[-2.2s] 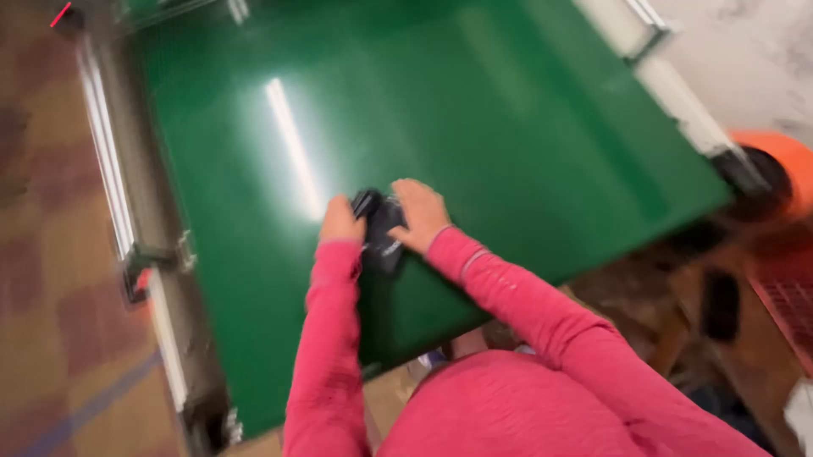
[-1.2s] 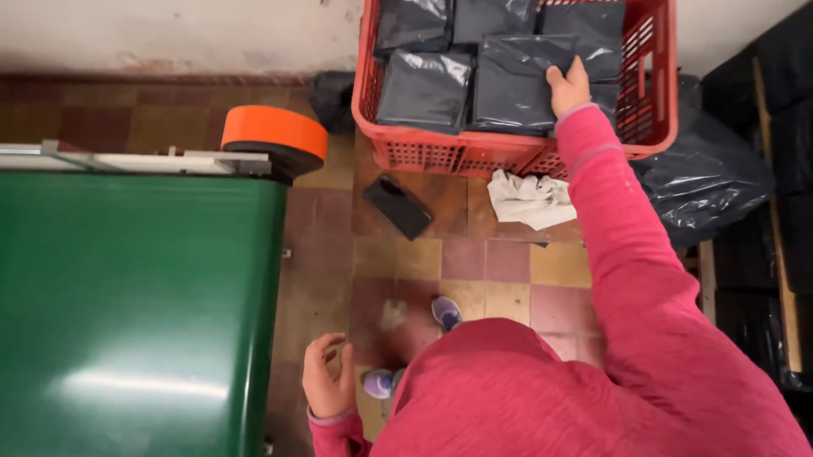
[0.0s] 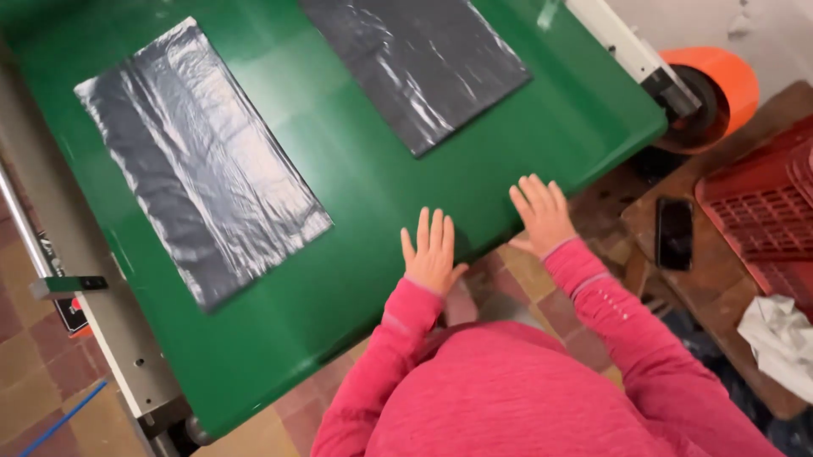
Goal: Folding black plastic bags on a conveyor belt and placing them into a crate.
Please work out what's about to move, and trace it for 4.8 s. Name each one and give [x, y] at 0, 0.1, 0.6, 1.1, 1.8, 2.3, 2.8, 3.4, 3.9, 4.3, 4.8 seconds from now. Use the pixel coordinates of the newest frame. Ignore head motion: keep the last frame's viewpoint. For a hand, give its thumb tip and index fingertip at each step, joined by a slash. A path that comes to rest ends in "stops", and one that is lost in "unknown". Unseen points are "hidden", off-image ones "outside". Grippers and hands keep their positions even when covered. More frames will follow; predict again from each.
black plastic bag: [417, 53] [417, 53] [437, 160] [429, 160] [442, 165] [479, 157] [492, 189] [458, 220] [463, 180] stops
black plastic bag: [203, 163] [203, 163] [203, 163] [203, 163] [203, 163] [203, 163] [203, 163] [203, 163] [203, 163] [177, 354] [218, 220]
left hand: [466, 266]/[449, 216] [467, 269]/[451, 215] [461, 261]/[461, 253] [345, 156]/[336, 147] [355, 188]/[392, 168] [455, 230]/[434, 211] [470, 211]/[474, 210] [406, 242]/[388, 252] [283, 422]/[256, 423] [265, 426]/[258, 441] [189, 237]/[177, 228]
right hand: [510, 244]/[513, 190] [511, 237]/[514, 183] [587, 186]/[579, 173] [426, 80]/[427, 71] [455, 110]/[451, 101] [532, 171]/[525, 164] [505, 247]/[489, 233] [533, 239]/[523, 244] [389, 340]/[382, 328] [425, 324]/[422, 298] [280, 123]/[284, 140]

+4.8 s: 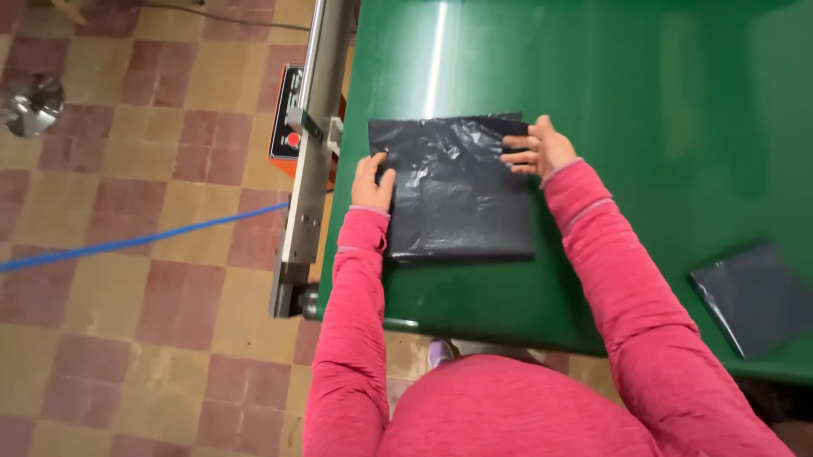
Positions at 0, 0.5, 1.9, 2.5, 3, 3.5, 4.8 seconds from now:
black plastic bag: [455, 188] [443, 204] [450, 207] [439, 206] [646, 248] [646, 232] outside
left hand: [388, 171]/[383, 156] [392, 174]/[375, 146] [407, 183]/[421, 203] [431, 198]/[413, 187] [662, 235]/[651, 218] [663, 218]/[648, 190] [769, 403]/[778, 399]
right hand: [545, 114]/[524, 126] [488, 134]/[492, 120] [471, 241]/[468, 234] [463, 217]/[461, 223] [681, 276]/[740, 274] [694, 256]/[761, 245] [801, 414]/outside

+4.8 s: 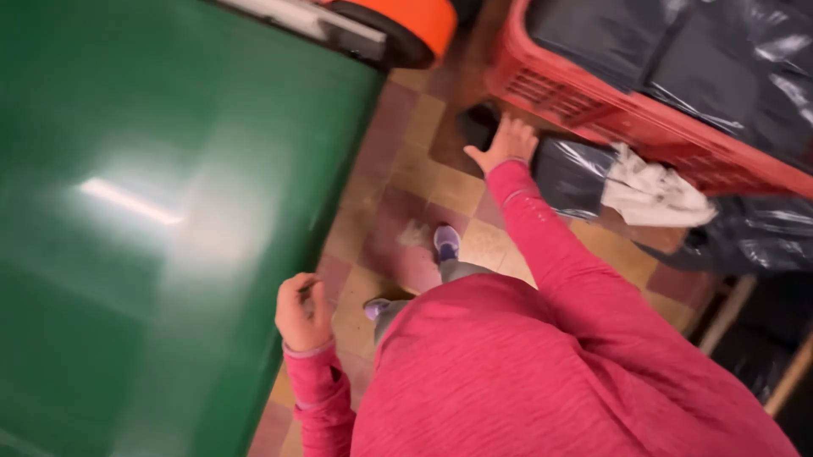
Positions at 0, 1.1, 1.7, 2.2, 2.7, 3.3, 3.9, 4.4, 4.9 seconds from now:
black plastic bag: hidden [51, 223] [147, 353] [187, 297] [177, 276] [162, 302] [185, 297] [254, 275] [225, 328]
left hand: [314, 281]/[308, 274] [273, 326]/[213, 309] [250, 444]/[245, 432] [102, 319]/[115, 314] [104, 304]/[97, 308] [143, 346]/[166, 298] [240, 340]/[227, 338] [206, 286]/[241, 287] [179, 369]/[171, 379]
right hand: [470, 147]/[508, 111] [311, 280]/[307, 261] [361, 261]/[359, 227] [130, 232]/[108, 211] [136, 202]/[103, 182] [196, 260]/[185, 267] [257, 315]/[231, 305] [303, 267]/[293, 260] [299, 290]/[302, 279]

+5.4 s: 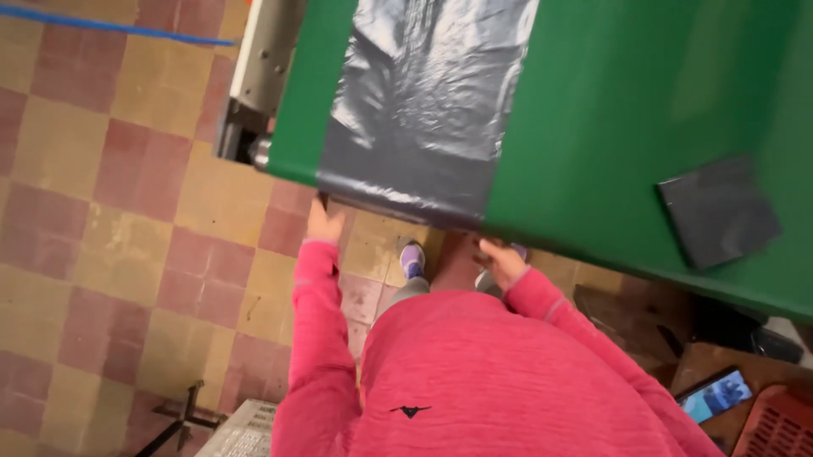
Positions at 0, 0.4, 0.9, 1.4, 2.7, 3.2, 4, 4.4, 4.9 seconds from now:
black plastic bag: [426, 102] [432, 101] [467, 14] outside [466, 71] [469, 86] [683, 174] [659, 186] [707, 326]
left hand: [344, 206]/[327, 186] [354, 219]/[349, 222] [403, 2]/outside [409, 9]/outside [427, 106]/[424, 114] [450, 61]/[432, 56] [661, 144]/[645, 138] [650, 167]/[645, 140] [737, 295]/[773, 284]
right hand: [483, 244]/[480, 228] [507, 261]/[516, 238] [551, 22]/[545, 15] [517, 3]/outside [427, 149]/[418, 124] [478, 120]/[474, 110] [684, 194]/[724, 199] [664, 200]/[718, 201] [714, 349]/[730, 345]

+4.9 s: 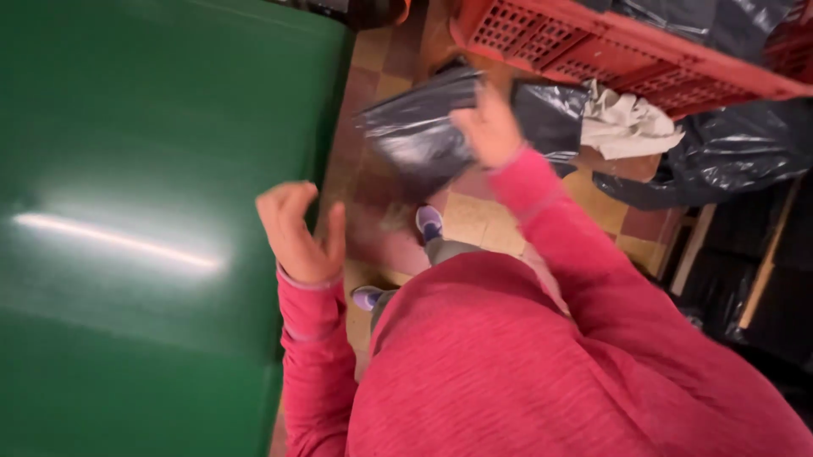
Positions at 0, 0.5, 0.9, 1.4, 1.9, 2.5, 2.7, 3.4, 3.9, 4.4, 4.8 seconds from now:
black plastic bag: [422, 129] [558, 109] [565, 121] [565, 121] [565, 121] [565, 121] [565, 121] [565, 121] [565, 121] hidden hidden
black plastic bag: hidden hidden hidden [131, 203] [145, 269] [143, 215] [128, 218] [109, 238] [141, 251] [204, 248] [170, 264]
left hand: [334, 197]/[308, 185] [363, 248]/[357, 241] [336, 272]/[313, 264] [300, 292]/[252, 278] [256, 336]/[249, 338] [64, 264]/[68, 269] [39, 278]/[42, 287] [95, 306]/[114, 276] [219, 290]/[219, 290] [194, 250]/[192, 258] [254, 394]/[265, 399]
right hand: [455, 115]/[456, 91] [581, 96]/[591, 91] [429, 163]/[428, 144] [320, 254]/[273, 222] [337, 191]/[321, 182] [59, 145]/[20, 131] [60, 142]/[32, 124] [173, 191]/[159, 194] [234, 290]/[191, 282] [263, 222]/[249, 217] [327, 295]/[334, 300]

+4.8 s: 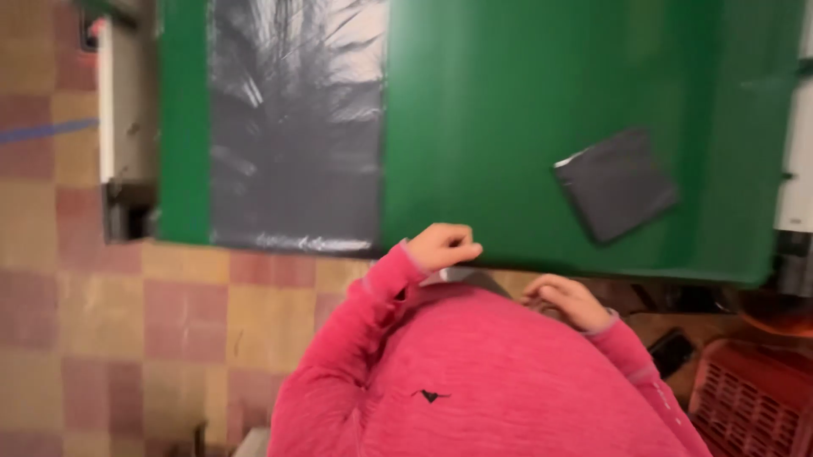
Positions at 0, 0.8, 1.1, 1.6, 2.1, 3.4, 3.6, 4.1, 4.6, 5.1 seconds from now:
black plastic bag: [297, 124] [392, 135] [406, 74] [398, 91] [377, 111] [407, 116] [399, 115] [568, 136] [629, 134] [600, 155]
left hand: [474, 248]/[457, 255] [308, 233]/[298, 236] [297, 46]/[315, 41] [344, 56]/[332, 31] [275, 35]/[336, 47] [367, 89]/[353, 91] [371, 82]/[349, 77] [563, 92]/[542, 85] [640, 101]/[625, 85] [650, 147]/[666, 129]
right hand: [551, 279]/[537, 283] [470, 243]/[474, 223] [508, 35]/[473, 37] [450, 14]/outside [421, 61]/[417, 51] [424, 127]/[419, 120] [418, 130]/[418, 128] [586, 154]/[632, 146] [663, 148]/[716, 133] [671, 160]/[739, 123]

